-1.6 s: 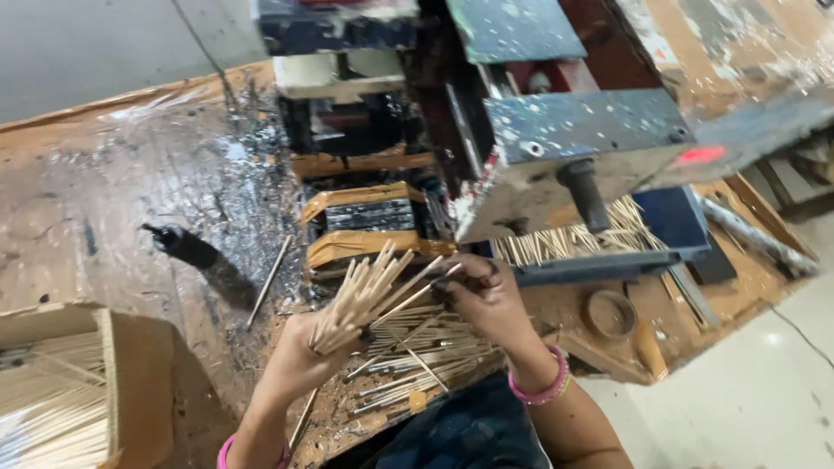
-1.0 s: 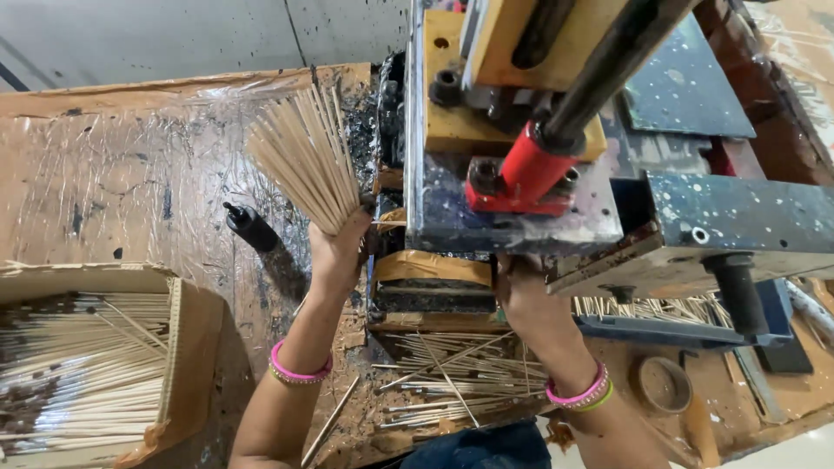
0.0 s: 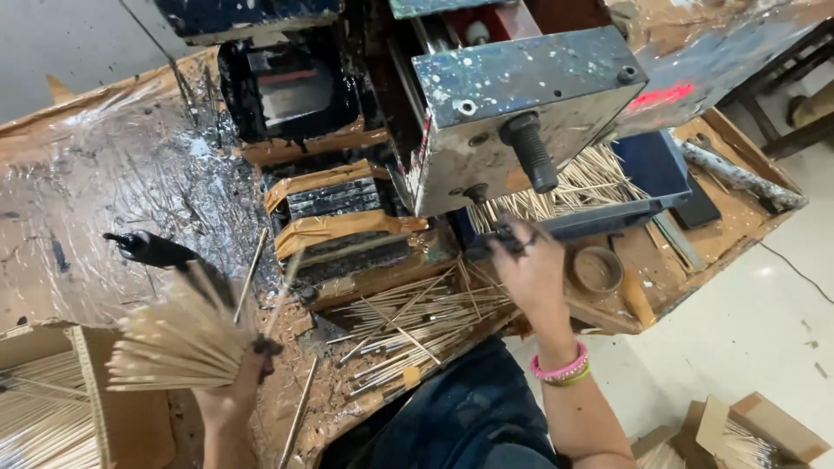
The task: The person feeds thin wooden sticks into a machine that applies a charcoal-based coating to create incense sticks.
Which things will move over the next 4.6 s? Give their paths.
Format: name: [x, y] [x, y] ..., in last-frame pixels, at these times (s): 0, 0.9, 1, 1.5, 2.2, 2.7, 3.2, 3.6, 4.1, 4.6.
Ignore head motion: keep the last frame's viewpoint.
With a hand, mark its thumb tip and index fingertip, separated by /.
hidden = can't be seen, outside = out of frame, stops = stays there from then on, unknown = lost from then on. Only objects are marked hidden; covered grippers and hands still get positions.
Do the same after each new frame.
bundle of thin wooden sticks: [182, 341] [184, 168] [190, 166] [201, 249] [204, 248] [188, 166] [177, 189] [187, 318] [176, 216] [192, 161]
thin wooden stick: [283, 292] [309, 243] [312, 237] [331, 202] hidden hidden hidden hidden hidden hidden
thin wooden stick: hidden hidden hidden hidden [349, 270] [313, 195] [328, 186] hidden hidden hidden
thin wooden stick: hidden hidden hidden hidden hidden hidden hidden hidden [331, 229] [304, 195]
left hand: [261, 347]/[257, 338] [260, 207]/[252, 200] [263, 207]/[254, 199] [263, 265]/[259, 264] [281, 286]/[280, 280] [263, 198]/[258, 199] [256, 212]/[252, 198] [256, 314]/[253, 315] [250, 243]/[251, 238] [266, 190]/[261, 190]
right hand: [495, 245]/[496, 228] [409, 209]/[396, 192] [410, 207]/[406, 195] [423, 206]/[415, 195] [415, 256]/[405, 243] [413, 210]/[397, 188] [402, 187]/[392, 175] [522, 232]/[527, 216] [408, 234]/[386, 216] [417, 216]/[408, 196]

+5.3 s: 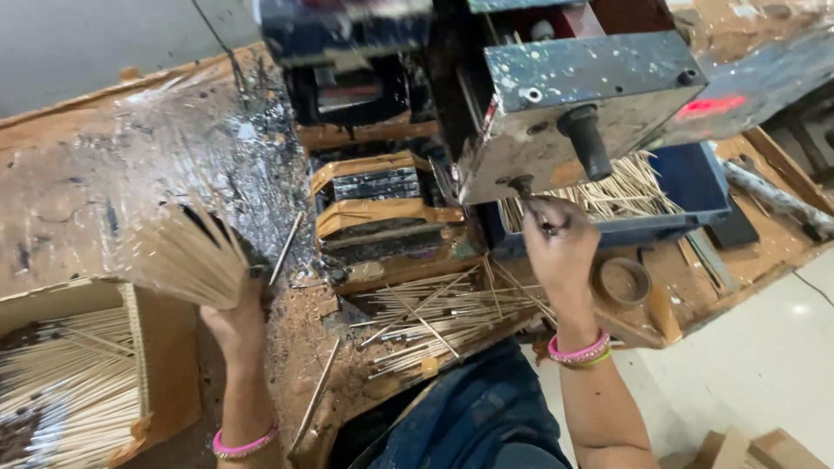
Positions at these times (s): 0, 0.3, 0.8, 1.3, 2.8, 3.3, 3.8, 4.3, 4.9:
bundle of thin wooden sticks: [190, 261] [312, 283] [215, 145] [226, 135] [219, 146] [221, 152] [255, 272] [226, 206] [239, 257]
thin wooden stick: hidden [393, 271] [347, 179] hidden hidden hidden hidden hidden hidden
thin wooden stick: hidden hidden hidden hidden hidden hidden [326, 251] [379, 250] [391, 244]
left hand: [254, 272]/[251, 265] [325, 308]/[323, 305] [284, 188]/[286, 191] [297, 176]/[293, 177] [287, 180]/[287, 185] [288, 189]/[292, 195] [309, 285]/[310, 280] [293, 257]/[297, 249] [297, 277]/[301, 281]
right hand: [524, 215]/[529, 209] [473, 252]/[468, 228] [430, 190]/[400, 172] [431, 193]/[426, 180] [425, 206]/[410, 188] [419, 179]/[415, 169] [512, 232]/[512, 214] [439, 238]/[434, 230] [468, 228]/[467, 219]

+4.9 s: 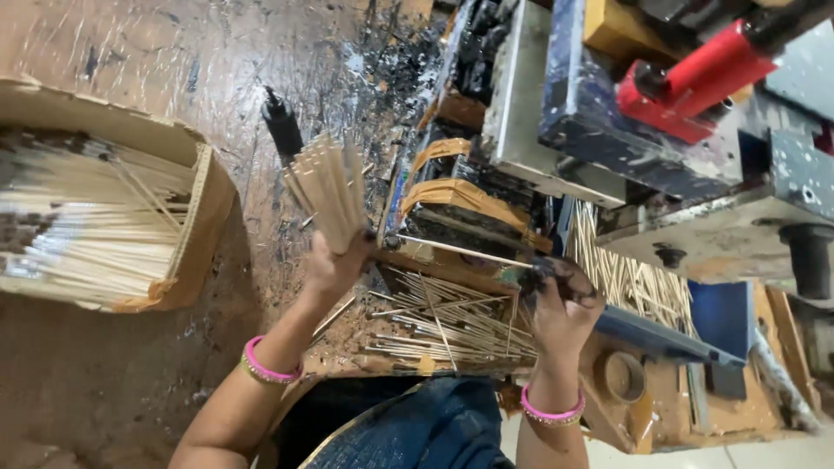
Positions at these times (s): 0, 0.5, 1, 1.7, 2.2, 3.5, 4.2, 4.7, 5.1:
bundle of thin wooden sticks: [330, 190] [343, 170] [357, 77] [382, 83] [375, 89] [383, 74] [287, 217] [365, 97] [372, 82]
thin wooden stick: [467, 251] [464, 232] [471, 172] [477, 172] [480, 173] hidden hidden hidden hidden
thin wooden stick: hidden hidden hidden hidden hidden hidden [332, 196] [461, 192] hidden
left hand: [370, 236]/[370, 241] [398, 208]/[391, 193] [410, 132]/[412, 124] [416, 149]/[412, 151] [414, 153]/[414, 160] [415, 142]/[411, 145] [344, 250]/[347, 246] [404, 172]/[407, 167] [414, 145]/[420, 138]
right hand: [548, 274]/[551, 267] [530, 265]/[532, 242] [537, 222]/[531, 181] [545, 235]/[542, 204] [536, 208]/[531, 191] [539, 228]/[538, 200] [592, 305]/[604, 292] [518, 239]/[512, 213] [523, 237]/[521, 207]

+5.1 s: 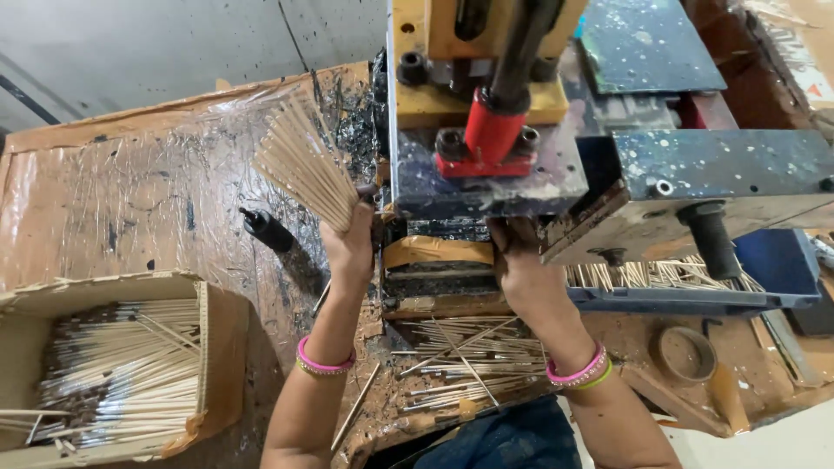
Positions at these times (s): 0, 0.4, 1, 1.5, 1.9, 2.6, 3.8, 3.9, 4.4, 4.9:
bundle of thin wooden sticks: [308, 164] [302, 163] [277, 296] [298, 173] [313, 161] [292, 227] [314, 169] [306, 166] [272, 235] [364, 246]
thin wooden stick: hidden hidden [354, 262] [422, 225] [392, 204] [453, 231] hidden hidden hidden hidden
left hand: [368, 203]/[372, 193] [363, 196]/[365, 202] [337, 308]/[335, 304] [362, 227]/[366, 224] [370, 199]/[373, 212] [348, 245]/[345, 236] [365, 211]/[369, 207] [367, 208]/[372, 206] [324, 257]/[326, 260] [387, 280]/[391, 276]
right hand: [505, 248]/[492, 220] [498, 237]/[486, 207] [600, 278]/[601, 265] [494, 249]/[472, 227] [512, 251]/[508, 233] [549, 264]/[555, 266] [515, 254]/[510, 222] [510, 243]/[508, 213] [594, 257]/[602, 263] [506, 284]/[502, 266]

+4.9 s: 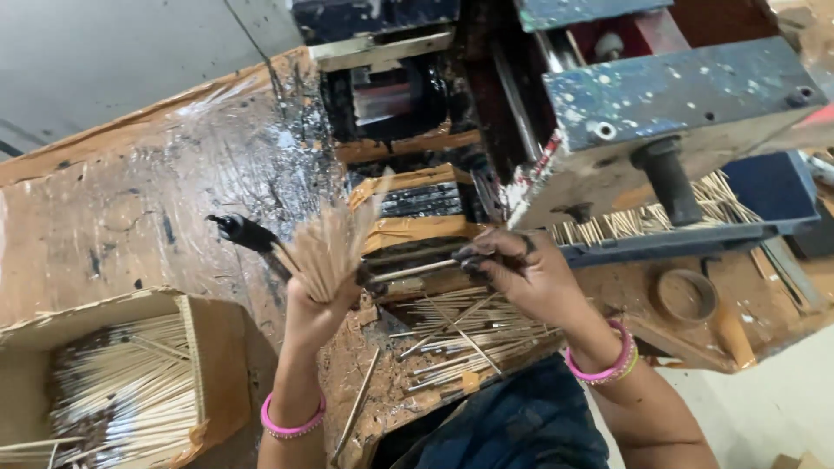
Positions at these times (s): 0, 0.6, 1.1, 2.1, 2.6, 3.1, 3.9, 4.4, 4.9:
bundle of thin wooden sticks: [326, 250] [256, 160] [245, 205] [252, 157] [228, 211] [207, 257] [279, 146] [279, 138] [248, 259]
thin wooden stick: [417, 270] [418, 232] [419, 199] hidden hidden hidden hidden hidden hidden
left hand: [356, 281]/[360, 276] [324, 196]/[322, 207] [309, 227]/[315, 238] [316, 194]/[317, 196] [375, 188]/[377, 186] [305, 320]/[310, 310] [342, 180]/[347, 185] [337, 188]/[332, 197] [306, 273]/[309, 273]
right hand: [478, 267]/[471, 249] [480, 214]/[474, 194] [516, 220]/[524, 217] [454, 195]/[437, 171] [403, 201]/[398, 199] [562, 220]/[571, 198] [495, 197]/[456, 166] [493, 168]/[488, 140] [590, 203]/[592, 193]

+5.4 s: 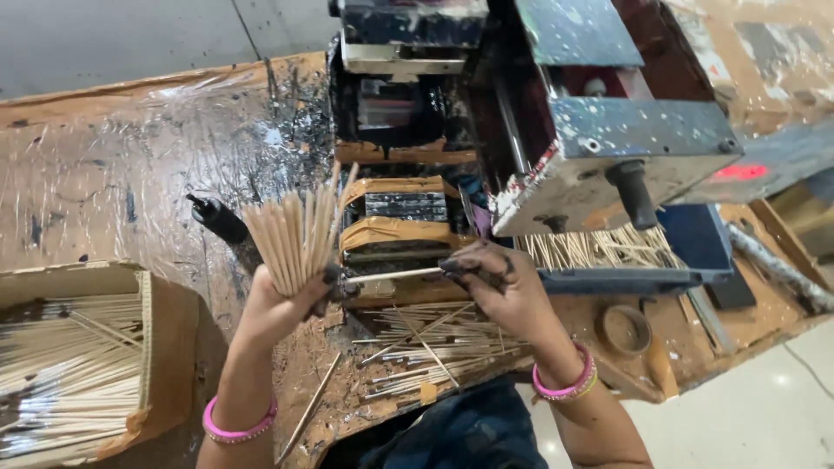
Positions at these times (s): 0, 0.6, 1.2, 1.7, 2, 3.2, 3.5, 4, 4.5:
bundle of thin wooden sticks: [294, 240] [281, 132] [249, 209] [389, 287] [247, 141] [254, 263] [375, 251] [259, 114] [255, 110]
thin wooden stick: [394, 274] [382, 178] [458, 186] hidden hidden hidden hidden hidden hidden
thin wooden stick: hidden hidden hidden hidden hidden [297, 226] [436, 260] [364, 163] [360, 157]
left hand: [324, 273]/[332, 275] [328, 170]/[333, 165] [290, 232]/[294, 230] [377, 315]/[379, 298] [296, 186]/[302, 196] [296, 285]/[302, 285] [369, 288]/[373, 278] [303, 154]/[306, 164] [303, 155]/[305, 167]
right hand: [461, 275]/[453, 260] [448, 211]/[434, 183] [507, 225]/[505, 213] [477, 260]/[469, 246] [434, 198]/[418, 184] [537, 243]/[547, 231] [478, 250]/[478, 233] [434, 185]/[414, 165] [429, 173]/[433, 172]

